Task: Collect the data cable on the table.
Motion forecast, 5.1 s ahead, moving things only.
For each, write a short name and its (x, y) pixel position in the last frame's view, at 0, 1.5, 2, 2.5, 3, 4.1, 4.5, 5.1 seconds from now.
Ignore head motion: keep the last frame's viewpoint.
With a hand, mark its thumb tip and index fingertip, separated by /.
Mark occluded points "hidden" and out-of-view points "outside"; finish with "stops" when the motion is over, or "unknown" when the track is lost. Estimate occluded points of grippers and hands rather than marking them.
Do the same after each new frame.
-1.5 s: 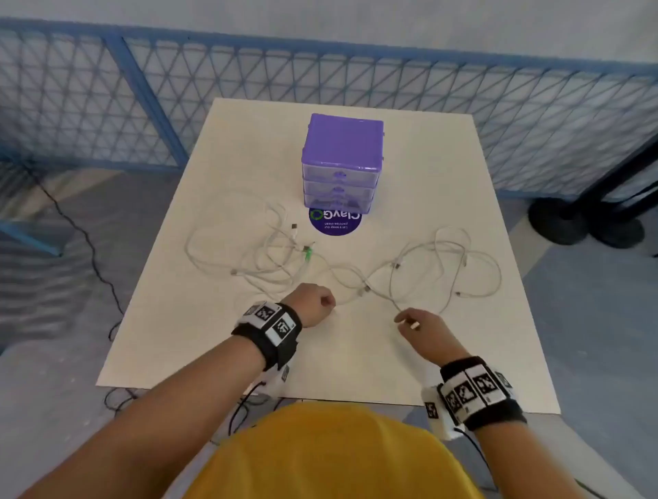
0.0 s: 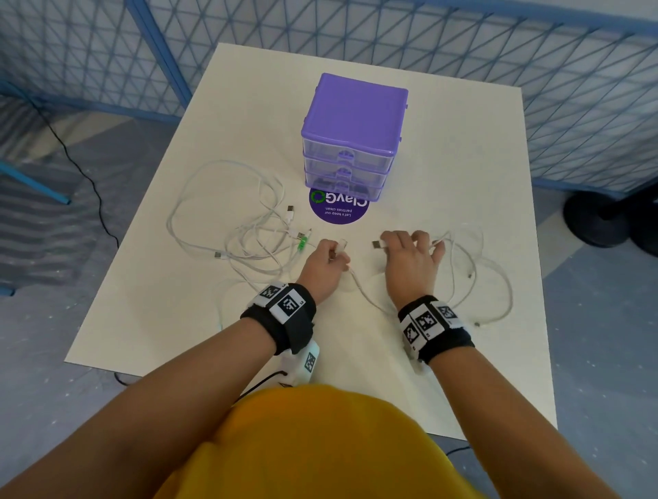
bunch of white data cables: (339, 257) (291, 251) (318, 253) (322, 258) (324, 269) (334, 267) (340, 270) (341, 272)
left hand: (342, 250)/(344, 249) (280, 217)/(286, 207) (290, 237)/(295, 224) (295, 239)/(298, 235) (293, 237)/(309, 228) (329, 241)/(336, 230) (338, 255)/(333, 223) (326, 243)/(318, 231)
right hand: (391, 253)/(382, 243) (293, 264)/(295, 228) (345, 239)/(333, 247) (344, 239)/(346, 256) (345, 240)/(340, 254) (345, 243)/(334, 251) (358, 249)/(350, 250) (361, 238)/(351, 241)

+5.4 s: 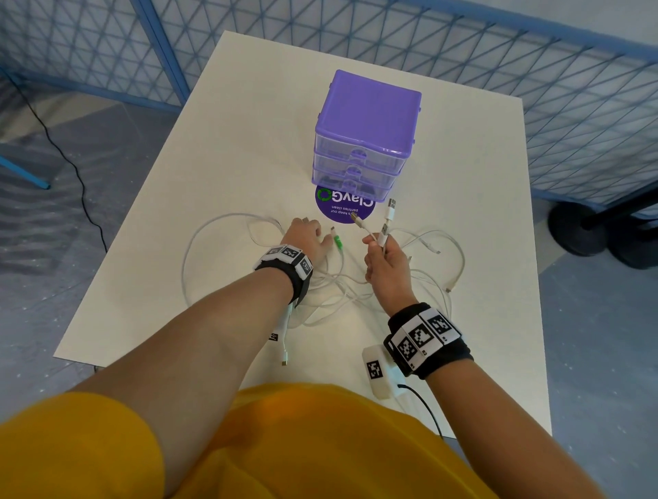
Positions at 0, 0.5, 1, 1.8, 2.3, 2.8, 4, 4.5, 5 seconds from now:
bunch of white data cables: (347, 276) (345, 252) (331, 247) (334, 268) (338, 270) (339, 271) (362, 265) (353, 247) (353, 249)
left hand: (326, 235)/(316, 235) (335, 222)/(328, 211) (313, 226)/(318, 221) (293, 266)/(296, 265) (315, 270)/(317, 272) (331, 267)/(326, 264) (348, 206)/(363, 214) (318, 164)/(336, 189) (249, 132)/(271, 155)
right hand: (371, 241)/(362, 243) (370, 229)/(360, 228) (349, 225)/(341, 223) (367, 237)/(359, 241) (348, 248)/(349, 248) (344, 245)/(345, 245) (395, 220)/(384, 227) (352, 258)/(353, 246) (420, 245)/(410, 255)

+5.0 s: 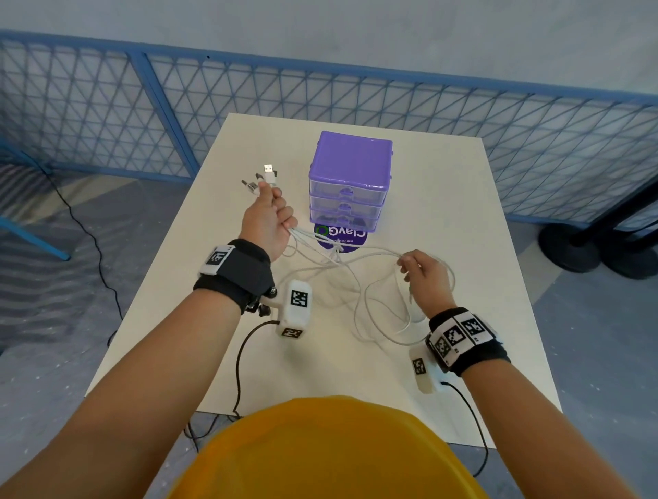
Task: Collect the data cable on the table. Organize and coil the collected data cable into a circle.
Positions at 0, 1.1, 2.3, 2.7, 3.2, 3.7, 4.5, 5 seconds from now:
bunch of white data cables: (350, 265) (345, 254) (347, 248) (347, 258) (348, 269) (340, 258) (347, 252) (354, 253)
left hand: (257, 180)/(276, 195) (308, 202)/(322, 216) (261, 207)/(257, 206) (288, 205)/(288, 207) (273, 221)/(269, 222) (298, 204)/(304, 207) (269, 189)/(277, 198) (277, 195)/(278, 200)
right hand: (407, 258)/(400, 267) (345, 263)/(342, 247) (425, 244)/(418, 242) (393, 249)/(381, 248) (431, 218)/(419, 223) (344, 251)/(339, 227) (361, 244)/(367, 249) (381, 245)/(377, 246)

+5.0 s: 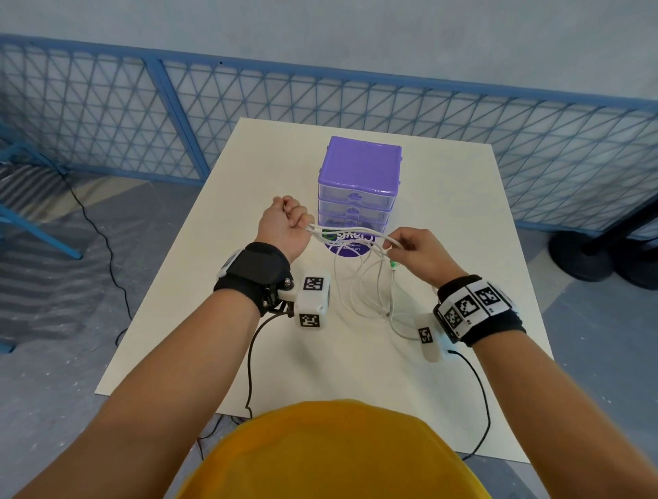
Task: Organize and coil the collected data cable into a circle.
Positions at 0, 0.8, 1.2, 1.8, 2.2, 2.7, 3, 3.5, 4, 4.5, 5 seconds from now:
bunch of white data cables: (362, 257) (376, 252) (385, 252) (364, 234) (392, 236) (412, 243) (415, 243) (403, 247) (410, 250) (402, 261) (403, 266)
left hand: (287, 199)/(288, 204) (285, 179)/(299, 190) (277, 179)/(291, 189) (341, 163)/(351, 169) (355, 237)/(367, 243) (268, 216)/(273, 218) (300, 264)/(305, 275) (398, 211)/(402, 208) (284, 208)/(284, 212) (373, 250)/(375, 254) (264, 219)/(272, 219)
right hand: (389, 250)/(385, 251) (412, 236)/(418, 245) (429, 236)/(433, 243) (358, 209)/(355, 221) (417, 168)/(414, 181) (495, 183)/(491, 189) (495, 176)/(488, 183) (442, 176)/(435, 187) (497, 193)/(496, 199) (459, 200)/(458, 208) (524, 224)/(527, 229)

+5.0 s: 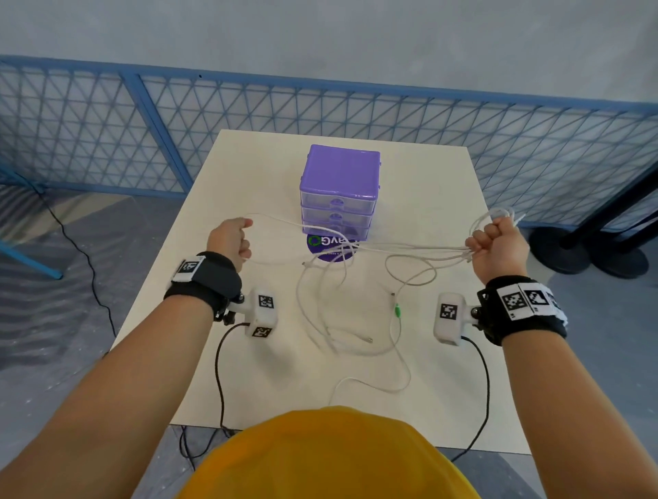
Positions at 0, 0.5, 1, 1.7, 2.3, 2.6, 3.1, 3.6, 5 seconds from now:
bunch of white data cables: (386, 268) (387, 280) (402, 291) (377, 262) (353, 244) (352, 240) (353, 236) (349, 257) (358, 255)
left hand: (247, 229)/(254, 228) (323, 300)/(340, 262) (250, 225)/(259, 245) (383, 182)/(401, 200) (335, 200)/(350, 210) (275, 168)/(291, 178) (225, 161)/(237, 168) (233, 169)/(249, 176) (285, 186)/(296, 189)
right hand: (498, 221)/(500, 225) (472, 209)/(468, 214) (520, 223)/(520, 229) (373, 205)/(364, 211) (353, 232)/(353, 249) (369, 255)/(376, 266) (411, 276)/(418, 264) (418, 284)/(425, 263) (382, 277)/(374, 266)

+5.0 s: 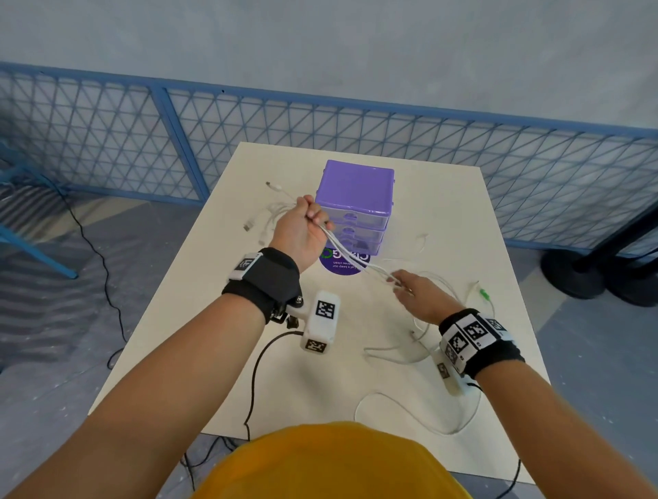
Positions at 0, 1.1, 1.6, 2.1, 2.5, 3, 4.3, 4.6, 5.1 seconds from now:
bunch of white data cables: (370, 270) (367, 280) (375, 277) (378, 278) (376, 280) (379, 281) (381, 288) (378, 285) (391, 299)
left hand: (303, 200)/(314, 203) (340, 204)/(356, 211) (322, 203)/(330, 195) (329, 194)/(336, 192) (342, 205)/(343, 195) (353, 206)/(358, 198) (359, 206)/(358, 198) (346, 193)/(343, 186) (364, 251)/(363, 246)
right hand: (393, 292)/(385, 281) (351, 227)/(346, 234) (374, 226)/(367, 241) (377, 231)/(370, 242) (373, 225)/(363, 233) (381, 223)/(370, 229) (362, 222)/(354, 236) (354, 233)/(354, 249) (361, 239)/(354, 251)

